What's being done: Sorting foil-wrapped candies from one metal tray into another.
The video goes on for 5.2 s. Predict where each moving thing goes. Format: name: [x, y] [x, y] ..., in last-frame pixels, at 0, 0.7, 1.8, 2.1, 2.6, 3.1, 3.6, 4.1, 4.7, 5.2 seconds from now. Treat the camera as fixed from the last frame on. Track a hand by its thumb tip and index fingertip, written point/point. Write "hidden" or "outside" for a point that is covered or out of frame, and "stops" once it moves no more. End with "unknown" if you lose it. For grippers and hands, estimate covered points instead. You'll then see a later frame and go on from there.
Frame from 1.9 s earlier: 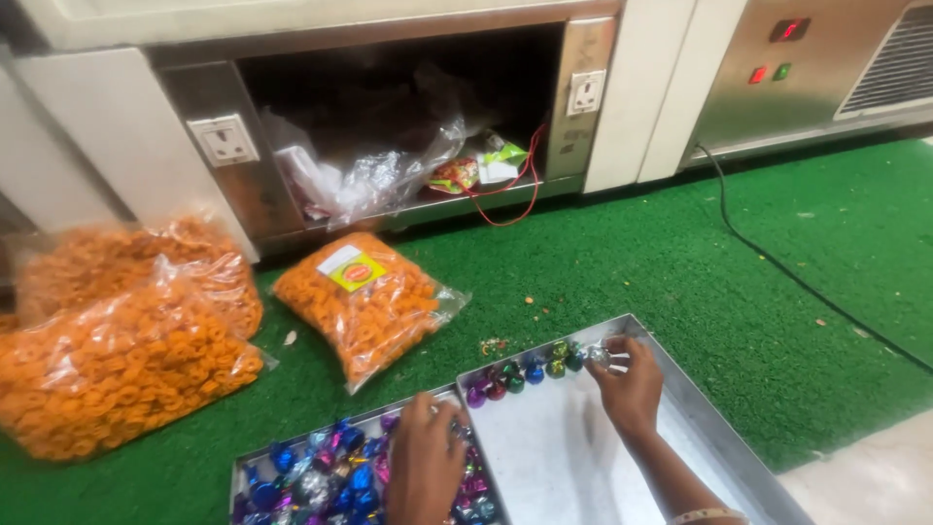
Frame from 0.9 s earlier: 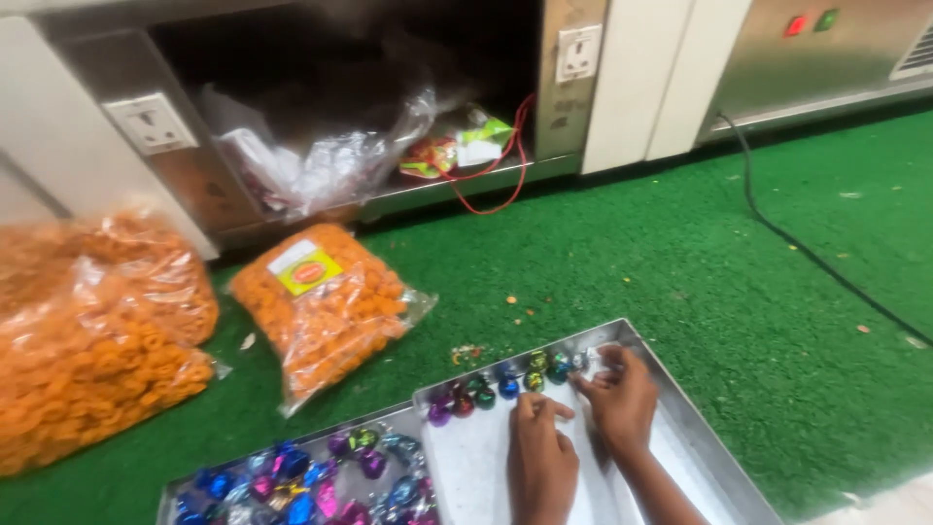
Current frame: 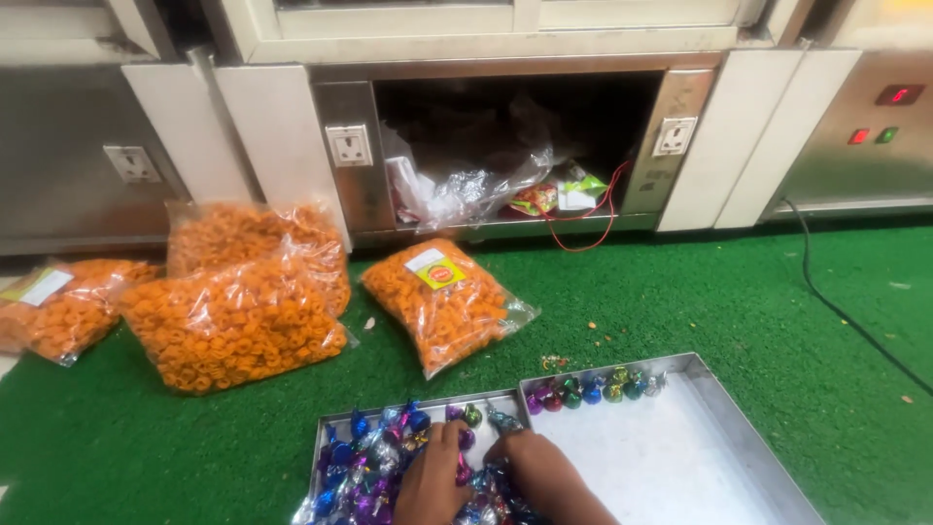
light blue foil candy: [503, 424] [587, 424] [679, 376] [671, 372] stops
left hand: [467, 493]/[462, 423] [535, 443]/[539, 423] [641, 491]/[658, 475] [585, 445]/[614, 438] [457, 424]/[471, 406] [409, 479]/[417, 432] [349, 489]/[349, 458] [369, 510]/[375, 469] [415, 504]/[413, 444] [467, 488]/[459, 438]
right hand: [511, 467]/[494, 459] [566, 441]/[583, 415] [677, 392]/[694, 375] [675, 393]/[683, 386] [669, 418]/[667, 410] [478, 466]/[473, 455] [443, 465]/[440, 450] [426, 444]/[395, 396] [450, 457]/[455, 416] [479, 458]/[483, 434]

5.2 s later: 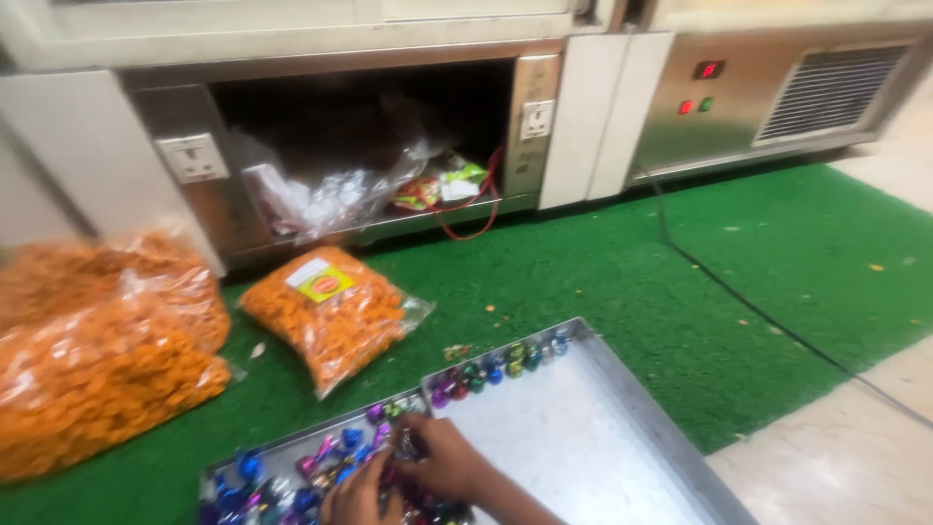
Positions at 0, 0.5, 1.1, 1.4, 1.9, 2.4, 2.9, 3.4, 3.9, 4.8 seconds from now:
brown and gold foil candy: hidden hidden hidden hidden hidden hidden outside outside [384, 497] [603, 372]
left hand: [396, 496]/[383, 447] outside/[377, 489] outside/[387, 504] outside/[392, 515] outside outside outside outside outside/[348, 524] [536, 434]/[555, 427]
right hand: [396, 467]/[399, 441] outside/[373, 487] outside/[382, 477] outside/[397, 492] [447, 503]/[415, 482] outside outside outside outside/[360, 510] [594, 378]/[608, 366]

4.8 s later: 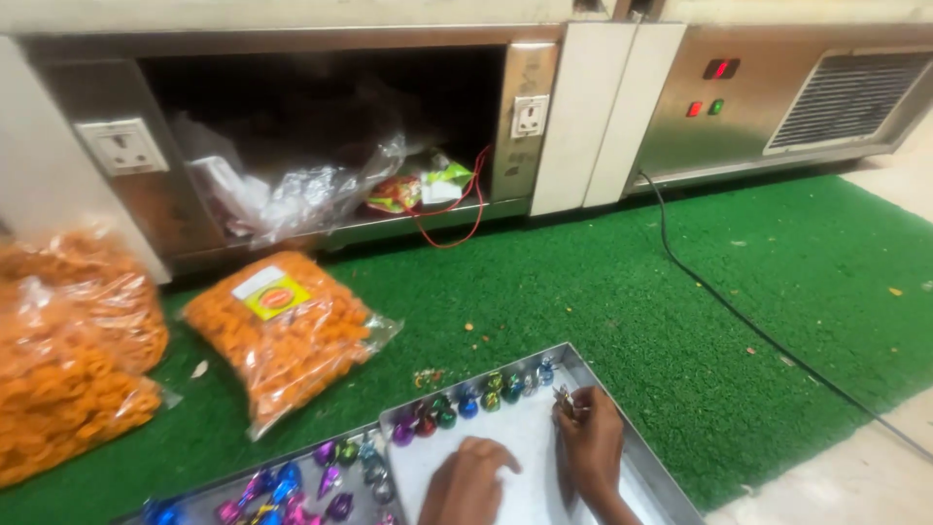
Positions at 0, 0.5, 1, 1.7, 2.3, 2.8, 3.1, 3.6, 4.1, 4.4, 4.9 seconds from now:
brown and gold foil candy: [567, 404] [571, 365] [560, 368] stops
left hand: [488, 479]/[509, 471] [539, 471]/[534, 462] outside/[526, 474] outside outside outside outside outside outside outside outside
right hand: [556, 413]/[571, 399] [562, 392]/[562, 382] [542, 401]/[540, 390] [300, 522]/[303, 502] outside outside outside outside outside outside outside

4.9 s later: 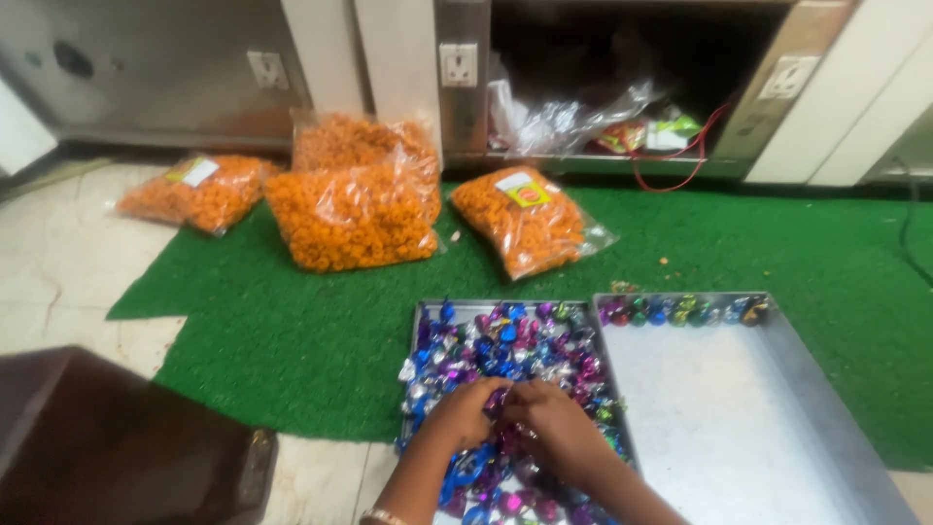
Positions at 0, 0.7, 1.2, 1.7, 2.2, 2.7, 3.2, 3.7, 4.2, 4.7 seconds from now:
magenta foil candy: [503, 408] [618, 337] [622, 330] stops
left hand: [492, 432]/[507, 381] [550, 383]/[551, 365] [594, 361]/[604, 340] [565, 359]/[557, 317] [511, 394]/[493, 345] [513, 339]/[523, 321] [537, 372]/[520, 339] [528, 371]/[521, 342] [535, 355]/[528, 313] [508, 379]/[503, 355]
right hand: [511, 456]/[502, 433] [614, 340]/[623, 338] [612, 339]/[622, 340] [614, 348]/[630, 344] [529, 360]/[530, 340] [577, 324]/[557, 304] [552, 344]/[550, 330] [565, 372]/[535, 347] [543, 357]/[546, 348] [568, 400]/[560, 338]

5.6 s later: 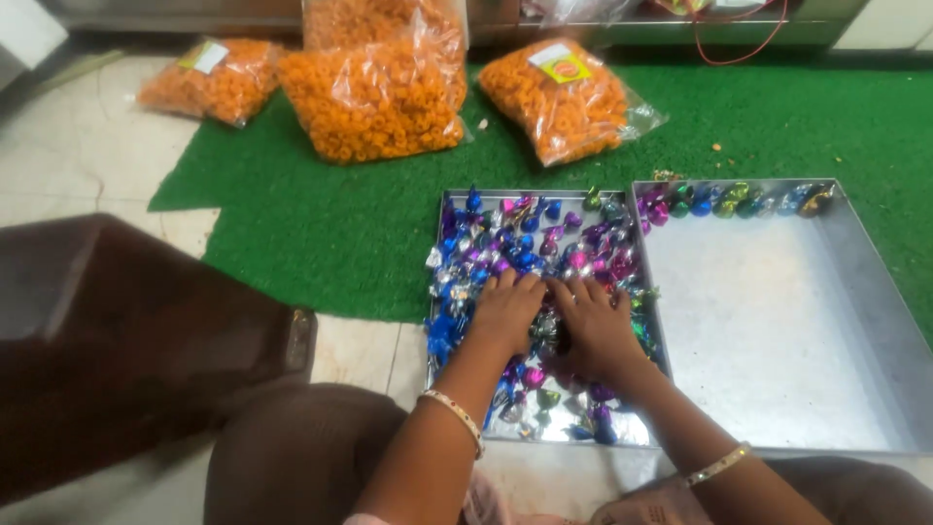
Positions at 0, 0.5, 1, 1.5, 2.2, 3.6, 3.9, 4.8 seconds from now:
left hand: [520, 353]/[540, 292] [537, 328]/[541, 283] [507, 411]/[522, 294] [482, 395]/[533, 300] [506, 349]/[553, 271] [497, 316]/[502, 314] [505, 302]/[503, 294] [503, 311]/[514, 283]
right hand: [550, 372]/[551, 278] [569, 316]/[570, 256] [558, 451]/[534, 346] [560, 372]/[559, 328] [549, 344]/[548, 309] [556, 308]/[544, 269] [501, 330]/[497, 282] [528, 284]/[531, 279]

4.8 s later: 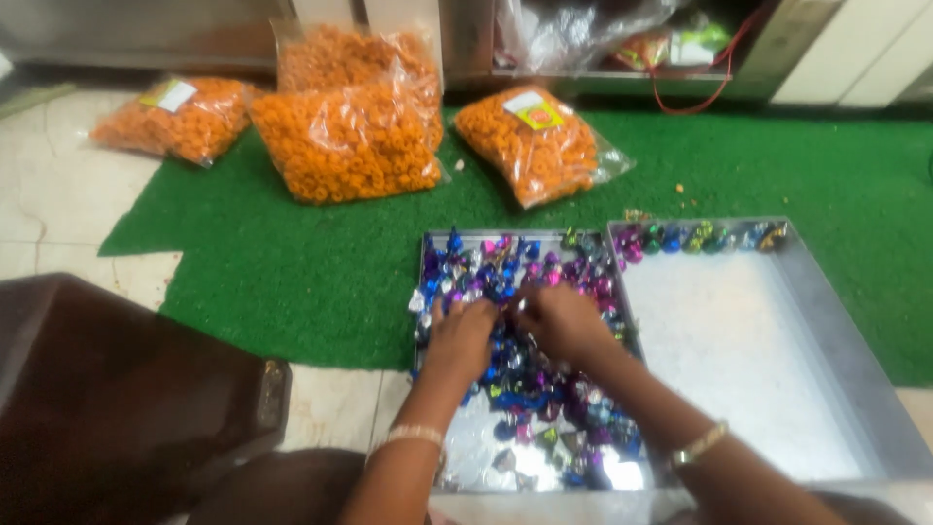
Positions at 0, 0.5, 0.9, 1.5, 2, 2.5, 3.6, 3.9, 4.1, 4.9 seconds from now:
left hand: [487, 343]/[496, 315] [520, 281]/[531, 259] [509, 292]/[511, 264] [514, 325]/[522, 295] [510, 318]/[519, 285] [514, 311]/[525, 283] [529, 298]/[536, 296] [519, 290]/[529, 285] [483, 287]/[484, 278] [528, 323]/[546, 310]
right hand: [512, 316]/[514, 310] [537, 338]/[538, 258] [546, 328]/[522, 262] [563, 333]/[532, 289] [555, 338]/[535, 294] [540, 313]/[538, 290] [573, 334]/[554, 332] [584, 317]/[572, 296] [606, 393]/[576, 308] [600, 368]/[566, 302]

